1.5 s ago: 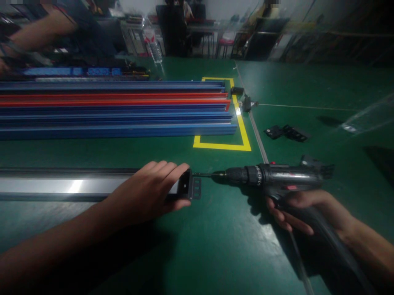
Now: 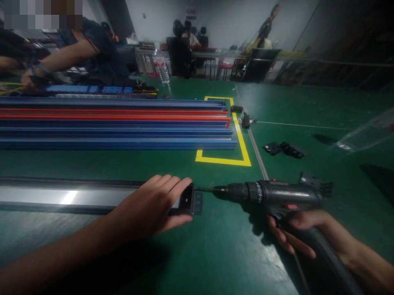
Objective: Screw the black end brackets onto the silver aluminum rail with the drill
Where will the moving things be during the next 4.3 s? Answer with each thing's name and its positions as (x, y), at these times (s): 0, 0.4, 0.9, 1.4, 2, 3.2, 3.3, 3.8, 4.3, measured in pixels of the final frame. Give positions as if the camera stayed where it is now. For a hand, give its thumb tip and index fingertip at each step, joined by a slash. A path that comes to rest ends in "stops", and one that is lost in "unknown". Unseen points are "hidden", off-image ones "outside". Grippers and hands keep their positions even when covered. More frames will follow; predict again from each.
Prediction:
right hand: (292, 220)/(271, 224) (294, 223)/(270, 226) (293, 227)/(276, 232) stops

